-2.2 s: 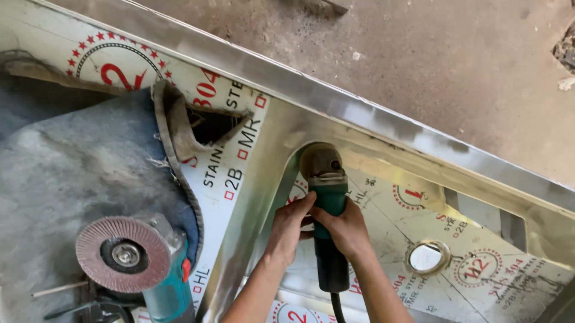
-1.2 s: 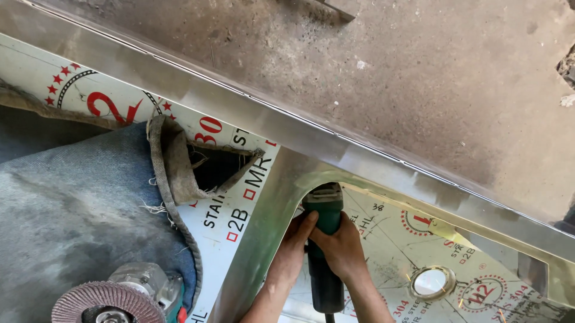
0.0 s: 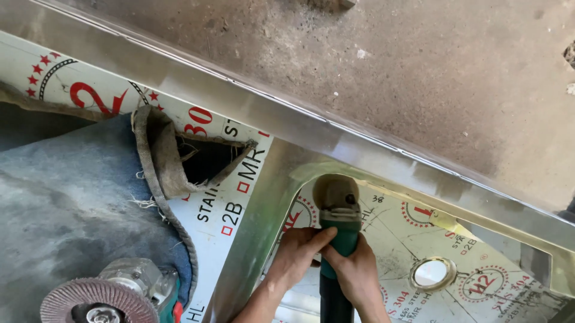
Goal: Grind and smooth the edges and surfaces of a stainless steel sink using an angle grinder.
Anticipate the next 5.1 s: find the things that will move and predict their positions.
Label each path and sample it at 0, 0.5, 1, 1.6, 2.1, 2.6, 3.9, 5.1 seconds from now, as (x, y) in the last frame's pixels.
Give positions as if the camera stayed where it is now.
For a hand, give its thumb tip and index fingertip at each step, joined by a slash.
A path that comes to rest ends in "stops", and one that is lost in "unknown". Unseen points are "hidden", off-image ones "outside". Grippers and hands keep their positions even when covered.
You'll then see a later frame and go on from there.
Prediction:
teal and black angle grinder with thin disc: (339, 251) (320, 232) (313, 231) (315, 231) (315, 232) (314, 230) (305, 228) (297, 224)
left hand: (330, 229)/(329, 245) (306, 215)/(315, 222) (297, 212)/(295, 201) (295, 211)/(297, 203) (295, 211)/(299, 207) (293, 212)/(292, 200) (278, 217)/(287, 210) (267, 215)/(290, 215)
right hand: (324, 245)/(336, 236) (320, 211)/(319, 219) (310, 208)/(311, 215) (308, 207)/(313, 214) (308, 209)/(314, 217) (306, 210)/(314, 218) (288, 217)/(304, 219) (277, 210)/(298, 211)

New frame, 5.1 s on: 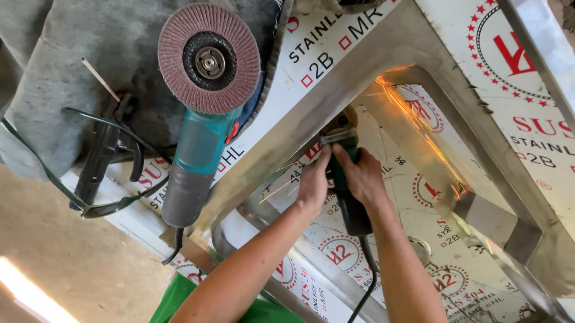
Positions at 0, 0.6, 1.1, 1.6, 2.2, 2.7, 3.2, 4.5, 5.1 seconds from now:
teal and black angle grinder with thin disc: (345, 170) (347, 169) (326, 181) (299, 212) (288, 230) (286, 221) (337, 169) (329, 167) (282, 218)
left hand: (325, 148)/(338, 164) (326, 146)/(338, 157) (298, 163)/(317, 168) (271, 200)/(286, 198) (261, 217)/(280, 218) (259, 208)/(276, 207) (316, 143)/(324, 168) (304, 146)/(318, 162) (256, 214)/(273, 211)
right hand: (338, 146)/(348, 162) (335, 147)/(350, 163) (309, 160)/(330, 169) (277, 200)/(301, 201) (263, 218)/(287, 220) (266, 207)/(290, 211) (324, 145)/(335, 163) (314, 146)/(334, 161) (261, 213)/(289, 212)

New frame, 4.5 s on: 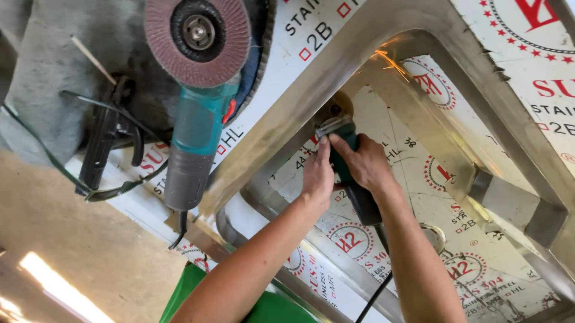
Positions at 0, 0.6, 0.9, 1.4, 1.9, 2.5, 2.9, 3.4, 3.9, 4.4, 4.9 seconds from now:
teal and black angle grinder with thin disc: (348, 160) (298, 214) (302, 230) (297, 237) (342, 202) (307, 210) (309, 206) (359, 162) (351, 165) (350, 170) (327, 192)
left hand: (322, 138)/(335, 155) (272, 209)/(289, 207) (275, 223)/(294, 219) (274, 236)/(291, 233) (315, 188)/(331, 194) (280, 193)/(296, 195) (283, 189)/(300, 193) (342, 134)/(349, 149) (330, 142)/(343, 153) (329, 146)/(339, 159) (307, 171)/(321, 181)
right hand: (332, 138)/(352, 154) (277, 207)/(305, 207) (278, 224)/(308, 222) (274, 237)/(303, 230) (321, 188)/(342, 193) (290, 198)/(312, 201) (294, 194)/(315, 200) (349, 139)/(359, 160) (337, 146)/(353, 160) (336, 151)/(348, 163) (315, 176)/(329, 184)

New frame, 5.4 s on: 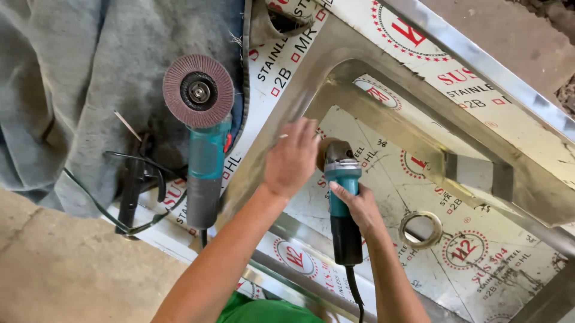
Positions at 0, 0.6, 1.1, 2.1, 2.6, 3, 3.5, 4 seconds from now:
teal and black angle grinder with thin disc: (342, 199) (348, 197) (323, 176) (326, 149) (330, 138) (329, 138) (349, 188) (358, 227)
left hand: (319, 140)/(312, 124) (308, 102)/(305, 82) (309, 94)/(308, 72) (313, 88)/(312, 67) (312, 90)/(311, 69) (311, 89)/(311, 67) (313, 89)/(311, 69) (313, 92)/(312, 72)
right hand: (334, 188)/(338, 194) (333, 202)/(349, 191) (310, 175)/(323, 169) (314, 140)/(326, 146) (320, 127)/(327, 136) (320, 126)/(327, 133) (358, 175)/(343, 175) (375, 221)/(344, 220)

